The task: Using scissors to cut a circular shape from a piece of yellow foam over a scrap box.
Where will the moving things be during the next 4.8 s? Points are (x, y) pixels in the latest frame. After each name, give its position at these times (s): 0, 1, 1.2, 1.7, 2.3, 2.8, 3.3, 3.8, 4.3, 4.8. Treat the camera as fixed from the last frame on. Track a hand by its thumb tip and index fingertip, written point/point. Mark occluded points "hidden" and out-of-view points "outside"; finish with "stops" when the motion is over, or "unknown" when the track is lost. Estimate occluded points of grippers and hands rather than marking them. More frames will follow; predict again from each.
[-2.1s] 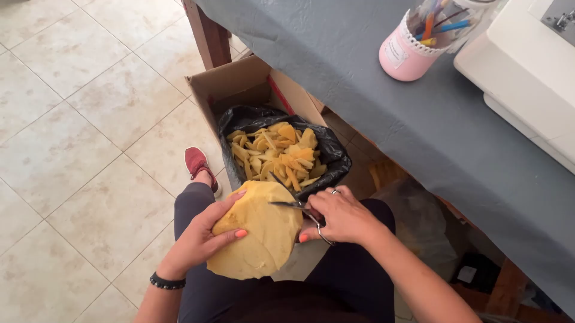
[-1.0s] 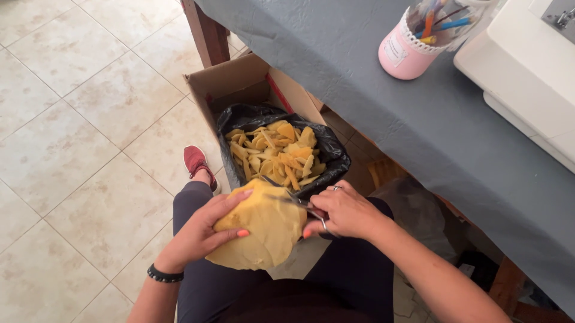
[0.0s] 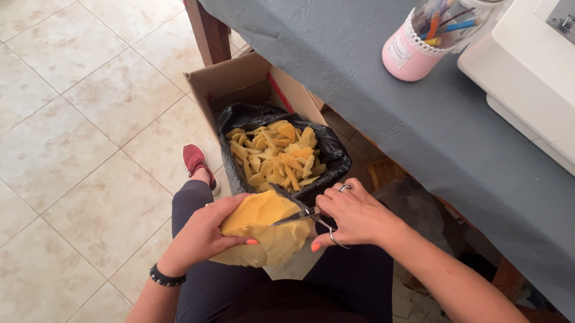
round yellow foam piece: (263, 229) (260, 231) (264, 235) (268, 226) (251, 227) (250, 223) (250, 223) (247, 227) (249, 225) (242, 224)
metal scissors: (309, 212) (319, 207) (317, 212) (314, 203) (323, 207) (300, 204) (311, 191) (295, 210) (299, 199) (295, 216)
left hand: (256, 243)/(255, 191) (261, 244)/(262, 191) (258, 251)/(261, 199) (269, 233)/(267, 192) (241, 242)/(238, 195) (241, 225)/(242, 198) (240, 227)/(240, 194) (237, 225)/(237, 203) (236, 217)/(237, 202) (227, 227)/(225, 200)
right hand: (313, 252)/(331, 217) (328, 239)/(344, 216) (325, 251)/(342, 220) (319, 228)/(342, 220) (322, 242)/(336, 220) (301, 234)/(326, 218) (312, 221)/(325, 216) (292, 238)/(316, 224) (295, 221)/(317, 221) (291, 248)/(311, 236)

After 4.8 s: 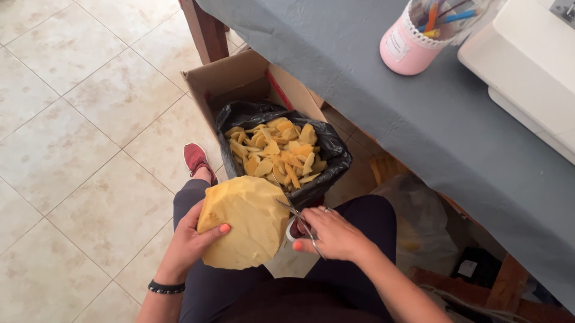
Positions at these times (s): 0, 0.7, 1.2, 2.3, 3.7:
left hand: (229, 226)/(226, 199) (232, 212)/(233, 200) (222, 219)/(225, 204) (220, 221)/(224, 204) (240, 220)/(237, 206)
right hand: (292, 246)/(313, 233) (292, 222)/(296, 232) (289, 243)/(305, 234) (295, 233)/(301, 231) (293, 233)/(316, 223)

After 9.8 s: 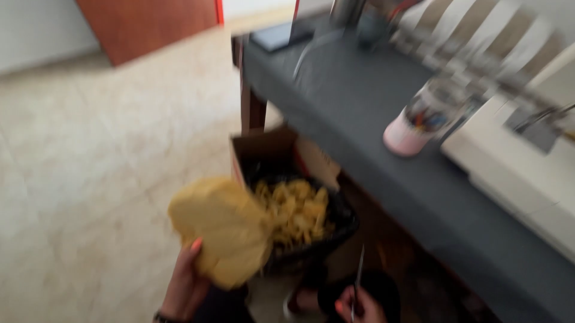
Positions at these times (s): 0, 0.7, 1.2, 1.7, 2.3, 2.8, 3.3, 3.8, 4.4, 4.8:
round yellow foam piece: (221, 230) (256, 278) (236, 248) (244, 240) (237, 243) (240, 253) (244, 248) (245, 252) (253, 260) (258, 263)
metal scissors: (358, 283) (313, 252) (299, 262) (299, 252) (305, 251) (299, 258) (301, 255) (302, 255) (306, 251) (306, 250)
left hand: (200, 242)/(208, 224) (230, 304)/(232, 235) (212, 260)/(194, 231) (229, 253)/(211, 225) (219, 253)/(200, 227) (216, 261)/(209, 233) (223, 255)/(215, 231) (224, 261)/(212, 231) (235, 262)/(227, 233) (239, 261)/(237, 232)
right hand: (337, 302)/(345, 305) (297, 283)/(295, 268) (292, 307)/(305, 274) (292, 274)/(309, 284) (303, 277)/(312, 284) (290, 288)/(312, 280) (294, 276)/(314, 288) (295, 287)/(319, 276) (302, 273)/(317, 282) (302, 284)/(327, 269)

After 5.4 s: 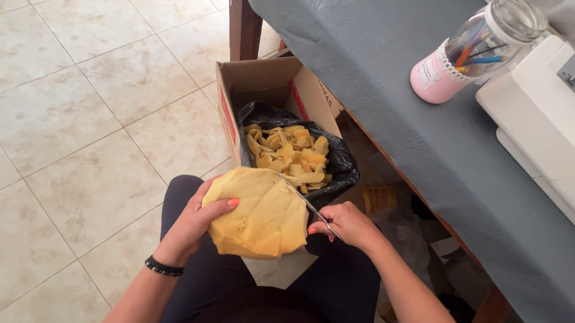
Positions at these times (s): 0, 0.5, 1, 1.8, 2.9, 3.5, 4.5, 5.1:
round yellow foam piece: (256, 213) (262, 223) (270, 217) (278, 232) (253, 224) (230, 219) (231, 201) (236, 205)
metal scissors: (308, 204) (313, 206) (315, 204) (314, 204) (333, 202) (313, 222) (290, 206) (295, 229)
left hand: (238, 201)/(228, 173) (243, 208)/(243, 183) (256, 200)/(256, 178) (271, 206)/(275, 183) (228, 229)/(231, 170) (193, 232)/(201, 192) (201, 209)/(206, 180) (210, 208)/(216, 183)
right hand: (305, 230)/(324, 234) (314, 240)/(337, 225) (313, 230)/(335, 230) (310, 237)/(336, 220) (330, 231)/(337, 228) (301, 250)/(316, 254) (281, 227)/(295, 243) (279, 245)/(300, 242)

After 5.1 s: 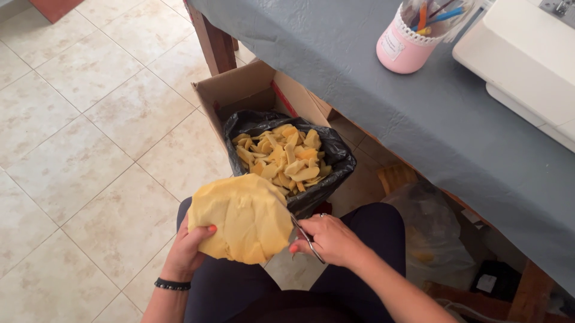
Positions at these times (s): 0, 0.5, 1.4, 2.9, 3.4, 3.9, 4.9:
round yellow foam piece: (240, 219) (240, 216) (244, 212) (250, 212) (250, 228) (257, 216) (290, 155)
metal scissors: (301, 231) (294, 209) (296, 210) (306, 202) (303, 205) (298, 198) (354, 189)
left hand: (213, 227)/(216, 201) (212, 222)/(221, 197) (220, 219)/(219, 201) (224, 208)/(226, 201) (226, 222)/(228, 187) (236, 213)/(230, 180) (283, 181)/(278, 132)
right hand: (287, 250)/(309, 243) (288, 234)/(307, 244) (291, 234)/(319, 232) (301, 221)/(327, 225) (301, 236)/(327, 220) (298, 221)/(328, 222) (321, 204)/(333, 183)

